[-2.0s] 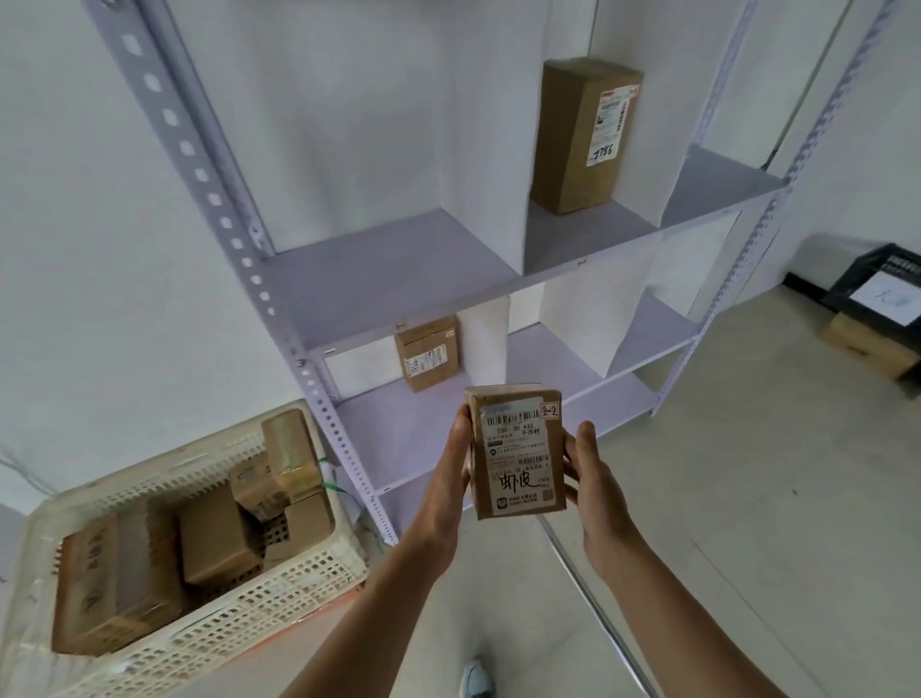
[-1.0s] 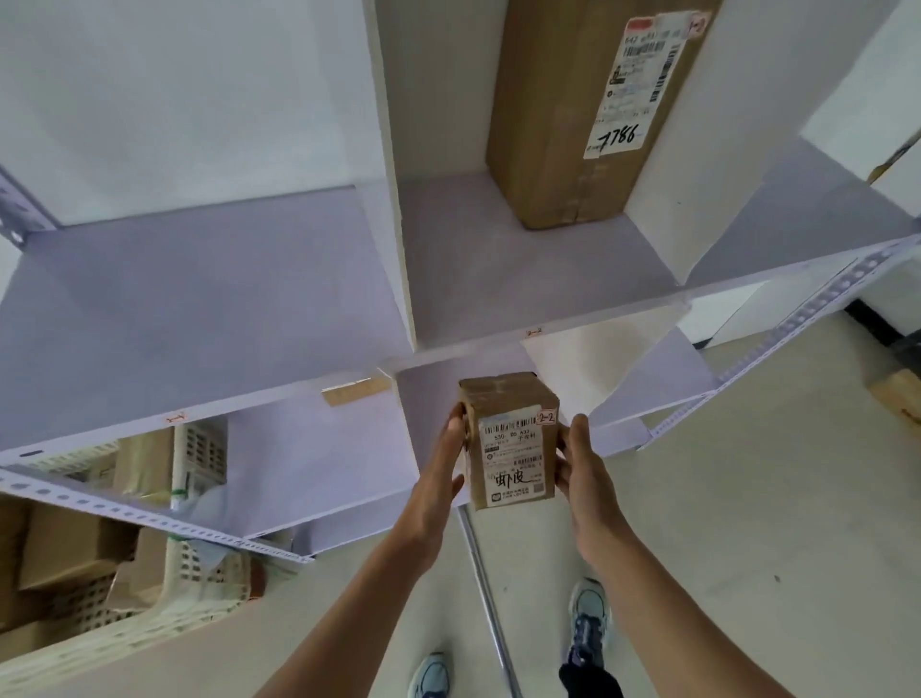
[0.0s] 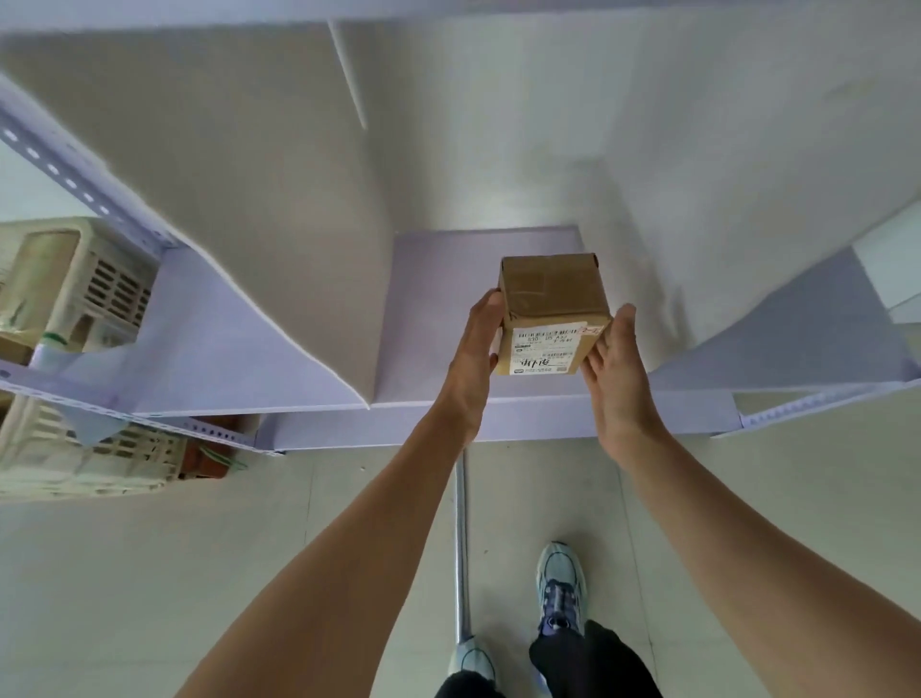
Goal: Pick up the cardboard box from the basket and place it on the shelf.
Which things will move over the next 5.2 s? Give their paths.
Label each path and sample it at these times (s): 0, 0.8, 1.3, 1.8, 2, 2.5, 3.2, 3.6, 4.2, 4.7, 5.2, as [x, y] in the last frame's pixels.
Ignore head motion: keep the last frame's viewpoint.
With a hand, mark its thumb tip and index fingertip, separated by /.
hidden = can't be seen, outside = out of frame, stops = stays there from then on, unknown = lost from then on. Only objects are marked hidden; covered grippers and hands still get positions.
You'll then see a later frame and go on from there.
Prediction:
small cardboard box with handwritten Chinese label: [551, 315] [550, 263] [545, 219] stops
left hand: [495, 296]/[524, 290] [529, 267]/[538, 238] [541, 241]/[534, 206] [529, 234]/[520, 197] [530, 235]/[520, 199] [532, 188]/[518, 188] [528, 173]/[523, 198] [503, 198]/[511, 208] [98, 48]/[271, 143] unknown
right hand: [624, 311]/[574, 303] [602, 268]/[565, 256] [567, 218]/[547, 211] [554, 223]/[561, 208] [555, 224]/[561, 209] [561, 183]/[546, 194] [579, 176]/[544, 187] [609, 204]/[576, 212] [612, 79]/[544, 149] unknown

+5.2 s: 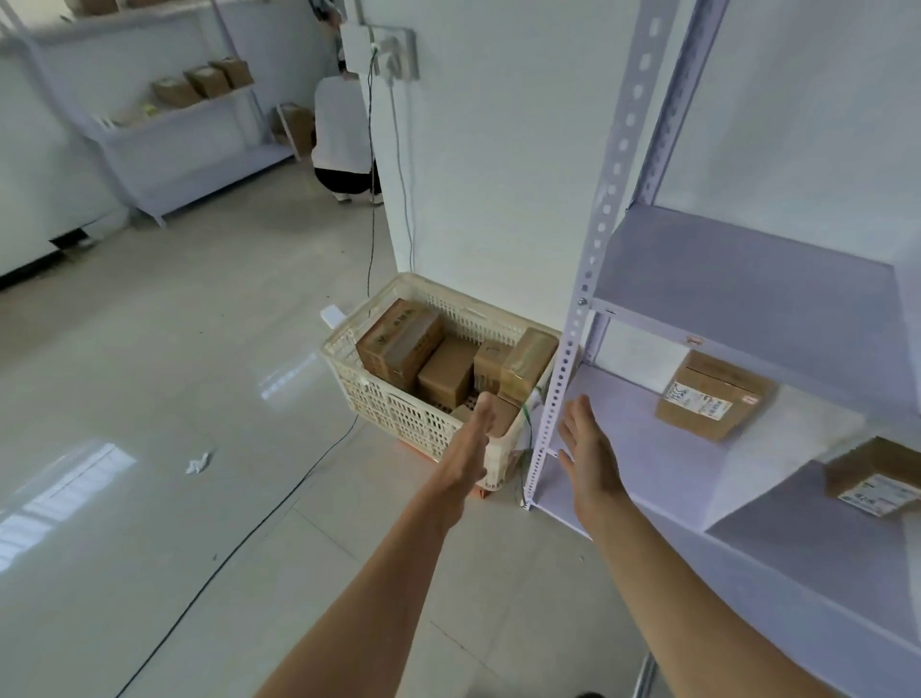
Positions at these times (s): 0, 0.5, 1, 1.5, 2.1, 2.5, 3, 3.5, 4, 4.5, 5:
taped cardboard box with orange-logo label: [528, 363] [528, 363] [528, 363] [528, 363] [528, 358] [524, 366] [521, 362] [504, 333] [462, 273] [419, 211] [410, 230]
left hand: [485, 391]/[494, 406] [454, 322]/[461, 348] [469, 307]/[472, 334] [490, 329]/[494, 354] [500, 340]/[511, 367] [491, 337]/[503, 364] [480, 325]/[499, 348] [457, 294]/[476, 312] [399, 232]/[431, 257] [344, 177]/[384, 196] [351, 221]/[377, 211]
right hand: [580, 400]/[567, 396] [510, 318]/[508, 336] [519, 314]/[521, 338] [536, 333]/[540, 351] [523, 337]/[532, 348] [531, 340]/[533, 354] [537, 348]/[531, 353] [529, 316]/[522, 322] [498, 245]/[482, 252] [457, 185]/[445, 199] [443, 188]/[445, 202]

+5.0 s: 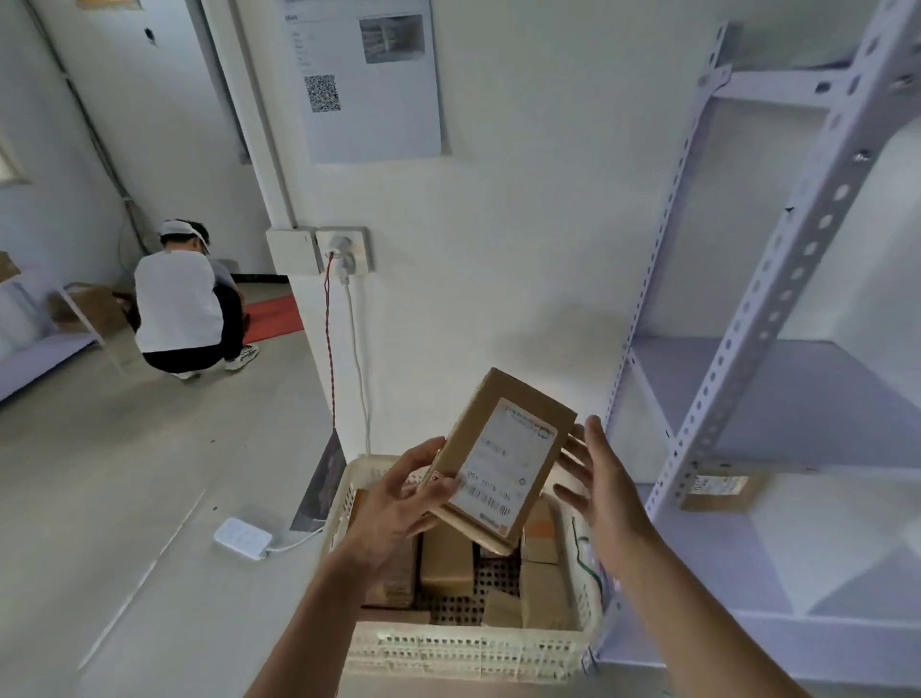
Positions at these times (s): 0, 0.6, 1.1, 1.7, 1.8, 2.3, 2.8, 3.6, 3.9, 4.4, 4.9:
taped cardboard box with orange-logo label: [499, 459] [523, 555] [625, 516] [841, 639] outside outside outside outside outside [870, 567] [834, 539]
left hand: [459, 489]/[455, 452] [480, 498]/[497, 474] [520, 513]/[528, 453] [824, 619]/[844, 585] outside outside outside outside outside [870, 549]/[871, 545] [849, 528]/[821, 523]
right hand: [588, 420]/[556, 422] [565, 493]/[561, 472] [747, 517]/[695, 523] outside outside outside outside outside outside outside/[911, 562] [912, 545]/[864, 535]

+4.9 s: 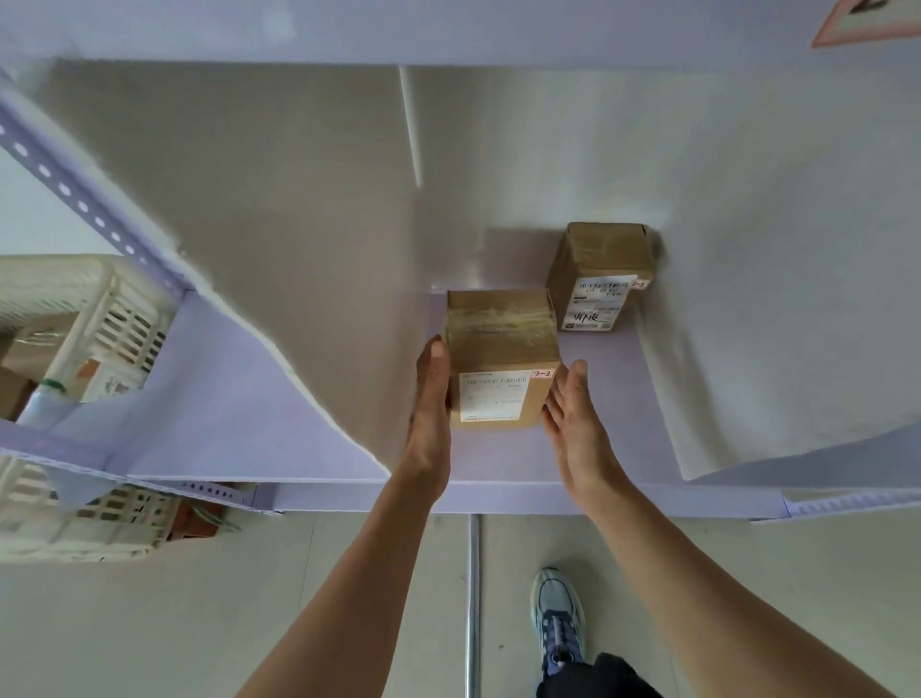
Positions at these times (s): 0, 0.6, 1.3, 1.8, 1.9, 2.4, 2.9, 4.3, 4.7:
taped cardboard box with orange-logo label: [501, 358] [491, 303] [492, 295] [491, 295] [494, 299] [492, 288] [492, 289] [494, 273] [494, 273]
left hand: [446, 340]/[459, 333] [495, 313]/[452, 269] [481, 304]/[464, 267] [482, 292]/[470, 261] [481, 262]/[479, 255] [462, 226]/[456, 233] [463, 223]/[466, 239] [261, 304]/[363, 359] unknown
right hand: [577, 365]/[536, 350] [505, 312]/[521, 278] [497, 310]/[526, 270] [493, 310]/[510, 265] [492, 295]/[500, 266] [517, 235]/[522, 240] [514, 247]/[517, 247] [783, 168]/[652, 227] unknown

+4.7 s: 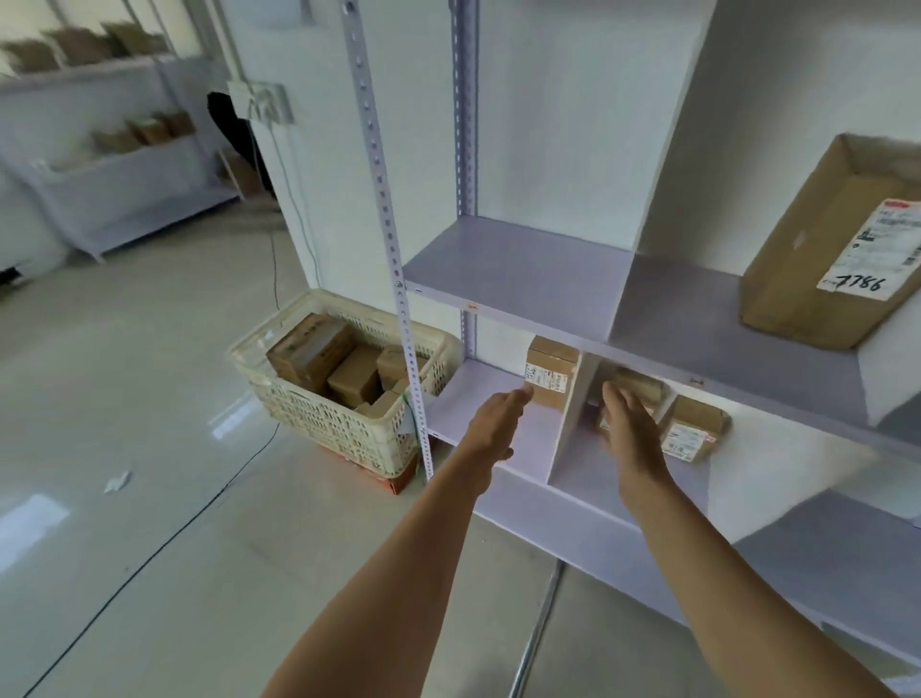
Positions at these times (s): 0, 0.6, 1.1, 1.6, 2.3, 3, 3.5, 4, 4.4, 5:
cardboard box labeled 040563: [393, 367] [393, 367] [393, 367] [393, 367] [393, 367] [395, 364] [369, 355] [336, 296] [313, 254] [268, 213]
left hand: [526, 386]/[523, 400] [316, 365]/[325, 377] [277, 334]/[287, 349] [311, 311]/[317, 325] [359, 333]/[360, 348] [380, 338]/[385, 359] [349, 324]/[362, 343] [302, 268]/[325, 289] [266, 224]/[301, 250] [226, 177]/[268, 196]
right hand: [607, 385]/[601, 382] [387, 356]/[390, 354] [318, 321]/[333, 334] [354, 310]/[363, 322] [389, 334]/[398, 347] [405, 340]/[412, 353] [390, 326]/[394, 349] [346, 265]/[360, 295] [338, 246]/[329, 256] [294, 208]/[281, 201]

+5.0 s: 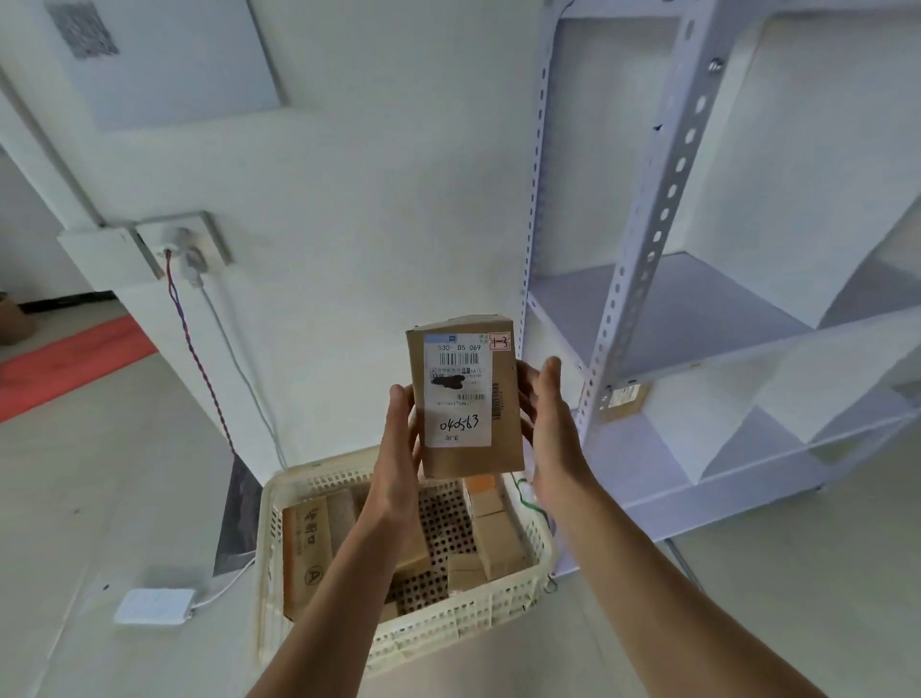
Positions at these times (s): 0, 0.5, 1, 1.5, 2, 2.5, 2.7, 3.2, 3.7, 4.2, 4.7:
cardboard box labeled 040563: [466, 399] [572, 413] [816, 419] outside outside outside outside outside outside outside [907, 184]
left hand: [393, 382]/[431, 375] [493, 398]/[529, 369] [767, 384]/[780, 353] outside outside outside outside outside outside outside outside/[878, 182]
right hand: [551, 367]/[501, 369] [687, 400]/[620, 382] outside/[887, 387] outside outside outside outside outside outside outside outside

